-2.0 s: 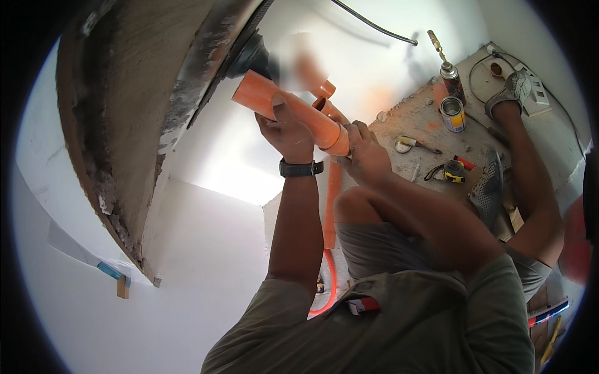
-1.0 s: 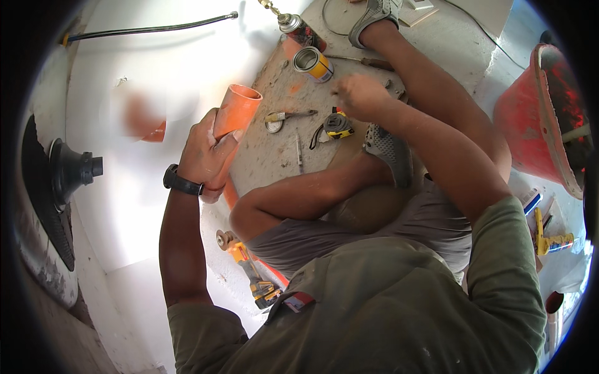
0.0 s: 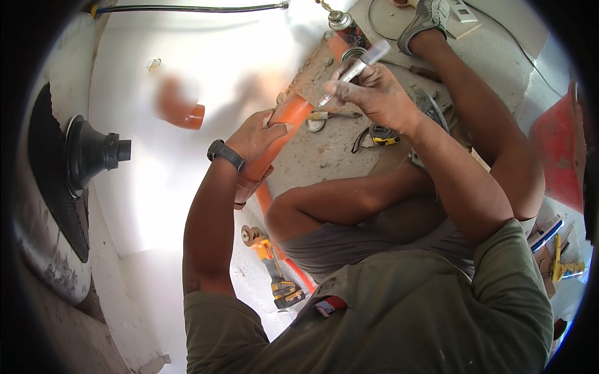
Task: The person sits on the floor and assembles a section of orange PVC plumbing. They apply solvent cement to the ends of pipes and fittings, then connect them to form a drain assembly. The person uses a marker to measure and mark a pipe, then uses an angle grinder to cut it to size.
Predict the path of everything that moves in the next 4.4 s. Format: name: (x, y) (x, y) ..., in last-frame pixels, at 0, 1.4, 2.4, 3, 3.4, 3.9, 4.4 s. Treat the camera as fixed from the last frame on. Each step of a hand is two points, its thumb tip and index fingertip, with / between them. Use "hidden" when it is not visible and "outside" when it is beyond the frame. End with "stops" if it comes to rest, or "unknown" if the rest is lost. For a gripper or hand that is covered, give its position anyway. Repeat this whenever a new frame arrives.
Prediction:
orange PVC trap pipe with U-bend: (273, 145) (287, 137) (294, 120) (282, 131) (288, 159) stops
white marker pen: (354, 72) (367, 91) (419, 46) (373, 75) (332, 125) (342, 106) (355, 83)
left hand: (288, 127)/(285, 122) (311, 119)/(305, 117) (301, 131)/(285, 113) (293, 137)/(268, 131) (333, 133)/(328, 117) (308, 113)/(304, 123) (314, 114)/(326, 120)
right hand: (330, 86)/(332, 92) (334, 108)/(328, 104) (392, 41)/(395, 40) (358, 91)/(368, 94) (340, 133)/(343, 124) (362, 100)/(365, 97) (367, 60)/(360, 71)

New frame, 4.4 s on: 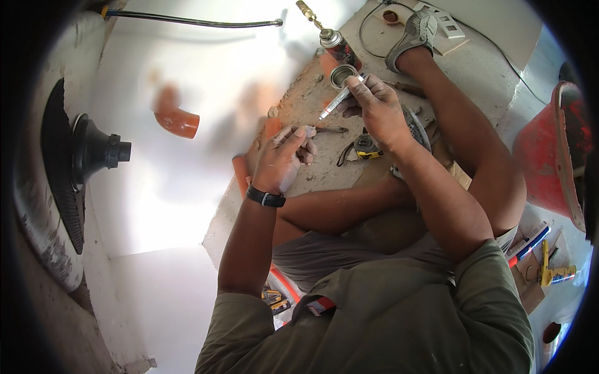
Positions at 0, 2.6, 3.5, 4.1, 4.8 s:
yellow cordless angle grinder: (274, 300) (262, 266) (233, 225) (409, 117) (427, 111)
left hand: (301, 128)/(312, 133) (263, 272)/(250, 277) (252, 261)/(245, 244) (309, 149)/(291, 132) (303, 139)/(309, 118)
right hand: (351, 78)/(345, 88) (537, 99)/(532, 82) (294, 262)/(301, 235) (392, 124)/(397, 114) (411, 111)/(415, 109)

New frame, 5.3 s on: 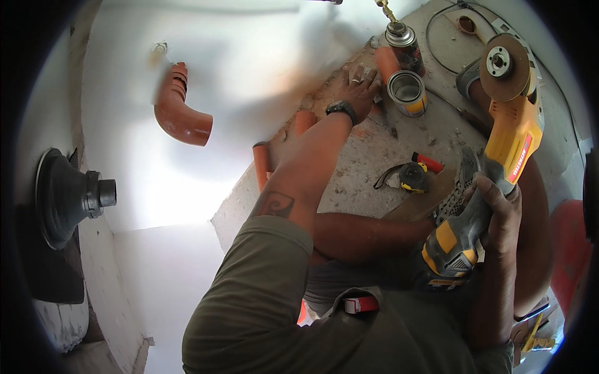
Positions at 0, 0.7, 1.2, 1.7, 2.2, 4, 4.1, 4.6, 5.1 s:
orange PVC trap pipe with U-bend: (303, 126) (316, 148) (320, 144) (325, 173) (325, 173) (324, 158) (322, 159) (304, 157) (325, 124)
yellow cordless angle grinder: (496, 173) (454, 184) (437, 187) (395, 178) (424, 187) (364, 166) (363, 167) (362, 173) (356, 182)
left hand: (365, 97)/(375, 78) (315, 178)/(301, 155) (320, 171)/(303, 144) (414, 233)/(408, 189) (436, 246)/(424, 195) (322, 176)/(317, 155) (321, 177)/(315, 155) (317, 172)/(307, 155) (322, 170)/(319, 155)
right hand: (481, 179)/(480, 170) (437, 190)/(446, 179) (442, 177)/(429, 181) (408, 142)/(400, 141) (457, 155)/(415, 151) (369, 186)/(377, 164) (370, 187)/(378, 165) (371, 193)/(378, 175) (366, 199)/(373, 181)

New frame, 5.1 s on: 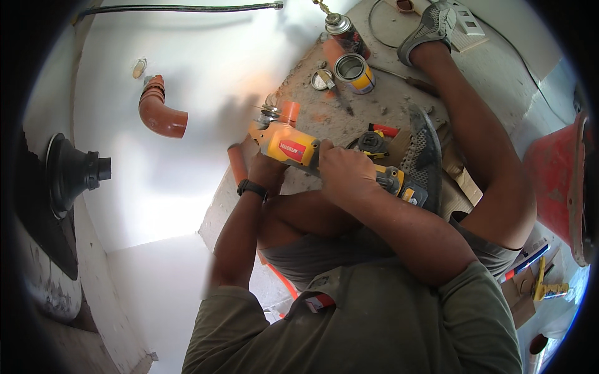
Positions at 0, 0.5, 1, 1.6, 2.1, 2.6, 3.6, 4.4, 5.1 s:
orange PVC trap pipe with U-bend: (288, 117) (296, 119) (296, 118) (297, 117) (295, 116) (294, 115) (295, 115) (294, 114) (272, 126)
right hand: (328, 171)/(332, 153) (333, 174)/(337, 156) (336, 174)/(338, 156) (335, 173)/(338, 156) (334, 172)/(337, 156) (337, 173)/(337, 155) (334, 173)/(335, 153) (332, 171)/(334, 151) (340, 173)/(342, 152)

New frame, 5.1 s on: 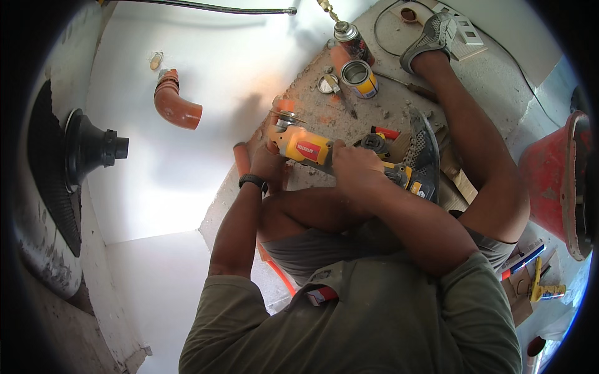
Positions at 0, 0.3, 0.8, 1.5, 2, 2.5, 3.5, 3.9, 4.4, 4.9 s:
orange PVC trap pipe with U-bend: (278, 126) (279, 143) (313, 117) (316, 116) (317, 115) (318, 115) (319, 114) (317, 117) (290, 133) (278, 133)
yellow cordless angle grinder: (328, 156) (342, 150) (327, 149) (328, 143) (329, 143) (329, 143) (334, 144) (331, 146) (375, 117) (373, 117)
left hand: (292, 154)/(284, 147) (294, 157)/(284, 150) (306, 145)/(305, 135) (308, 153)/(310, 148) (311, 151)/(312, 146) (313, 148)/(313, 145) (306, 155)/(310, 146) (308, 156)/(310, 149) (298, 147)/(283, 130) (285, 139)/(273, 122)
right hand: (343, 172)/(346, 152) (356, 165)/(358, 147) (337, 163)/(341, 146) (336, 154)/(340, 139) (337, 156)/(342, 137) (339, 157)/(342, 139) (343, 159)/(346, 141) (344, 163)/(346, 142) (376, 153)/(392, 127) (373, 154)/(390, 128)

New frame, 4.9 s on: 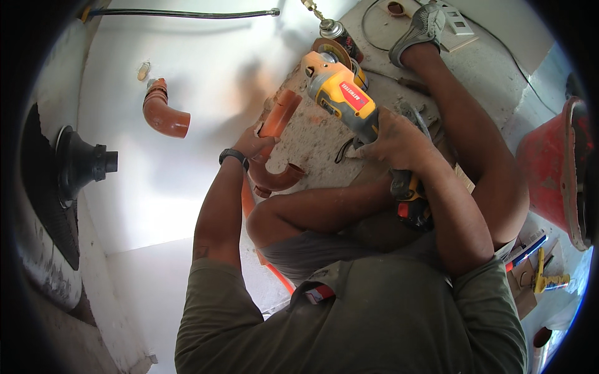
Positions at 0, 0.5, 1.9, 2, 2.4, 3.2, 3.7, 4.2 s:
orange PVC trap pipe with U-bend: (270, 136) (294, 168) (289, 169) (290, 169) (299, 109) (302, 114) stops
yellow cordless angle grinder: (363, 114) (343, 137) (303, 148) (304, 150) (309, 148) (317, 148) stops
left hand: (277, 141)/(265, 125) (287, 132)/(298, 131) (278, 139)/(266, 135) (280, 140)/(270, 134) (287, 149)/(281, 134) (298, 158)/(287, 148) stops
right hand: (365, 152)/(382, 124) (347, 167)/(362, 145) (312, 167)/(322, 146) (314, 170)/(323, 149) (325, 169)/(329, 148) (326, 164)/(332, 143) (327, 165)/(332, 143) (327, 170)/(333, 143)

